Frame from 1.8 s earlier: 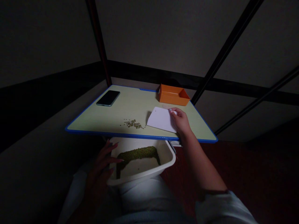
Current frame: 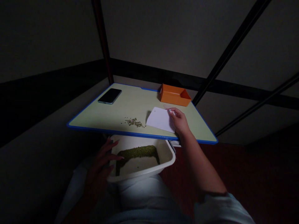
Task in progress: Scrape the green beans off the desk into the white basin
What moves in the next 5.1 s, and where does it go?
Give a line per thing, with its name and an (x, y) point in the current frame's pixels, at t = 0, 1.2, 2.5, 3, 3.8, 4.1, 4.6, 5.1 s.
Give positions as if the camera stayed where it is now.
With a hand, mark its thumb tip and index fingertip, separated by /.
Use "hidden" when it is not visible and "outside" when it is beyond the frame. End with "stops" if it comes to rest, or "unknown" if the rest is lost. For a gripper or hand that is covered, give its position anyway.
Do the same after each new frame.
white plastic scraper: (161, 119) (159, 121) (157, 122) (156, 123) stops
right hand: (168, 111)/(166, 111) (166, 112)/(165, 112) (162, 114)/(161, 113) (161, 114)/(159, 114) stops

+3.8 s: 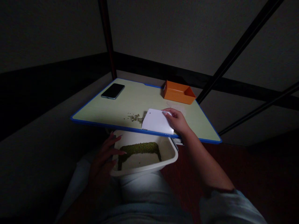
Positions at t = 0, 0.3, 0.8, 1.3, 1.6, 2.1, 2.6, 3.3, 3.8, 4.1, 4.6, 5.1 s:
white plastic scraper: (158, 121) (158, 121) (158, 121) (158, 121) (161, 116) (169, 120) (140, 135) (148, 131) (148, 130) (150, 129) (151, 128) (152, 126)
right hand: (163, 112)/(162, 113) (163, 112)/(162, 113) (164, 113)/(162, 113) (164, 113)/(162, 113) (170, 109)/(170, 110) (179, 122)/(180, 129) (149, 144)/(148, 146) (155, 142)/(152, 143) (154, 141)/(149, 136) (156, 140)/(150, 134) (157, 139)/(151, 133) (159, 137)/(154, 130)

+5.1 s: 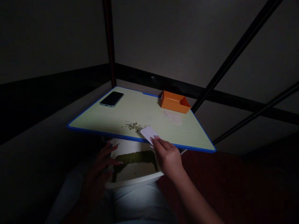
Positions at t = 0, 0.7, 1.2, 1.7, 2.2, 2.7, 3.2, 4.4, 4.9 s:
white plastic scraper: (150, 135) (150, 131) (156, 124) (164, 120) (161, 121) (159, 127) (160, 126) (167, 124) (165, 129)
right hand: (156, 146)/(151, 139) (157, 142)/(151, 134) (161, 131)/(157, 125) (168, 125)/(165, 120) (169, 127)/(163, 123) (166, 130)/(160, 130) (169, 128)/(166, 129) (179, 122)/(176, 125) (174, 122)/(173, 126)

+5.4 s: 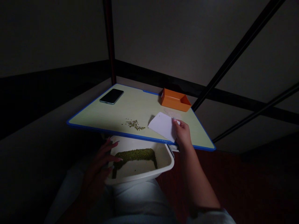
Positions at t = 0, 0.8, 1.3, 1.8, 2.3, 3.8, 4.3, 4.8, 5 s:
white plastic scraper: (163, 126) (162, 127) (160, 126) (160, 125) (159, 125) (159, 126) stops
right hand: (173, 119)/(171, 123) (172, 120)/(170, 124) (170, 118)/(168, 124) (170, 118)/(168, 123) (168, 117)/(166, 122) (167, 118)/(167, 122) (166, 118)/(165, 122) stops

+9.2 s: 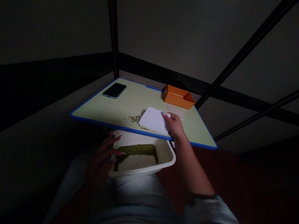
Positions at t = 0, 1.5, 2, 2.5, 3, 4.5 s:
white plastic scraper: (154, 121) (150, 121) (150, 122) (150, 123) (159, 120) (169, 123)
left hand: (115, 158)/(122, 154) (116, 158)/(123, 155) (114, 158)/(123, 155) (113, 160)/(122, 155) (112, 164)/(120, 161) (112, 162)/(119, 158)
right hand: (162, 113)/(162, 117) (155, 114)/(158, 119) (154, 114)/(157, 117) (155, 114)/(157, 119) (166, 114)/(165, 119) (180, 120)/(180, 131)

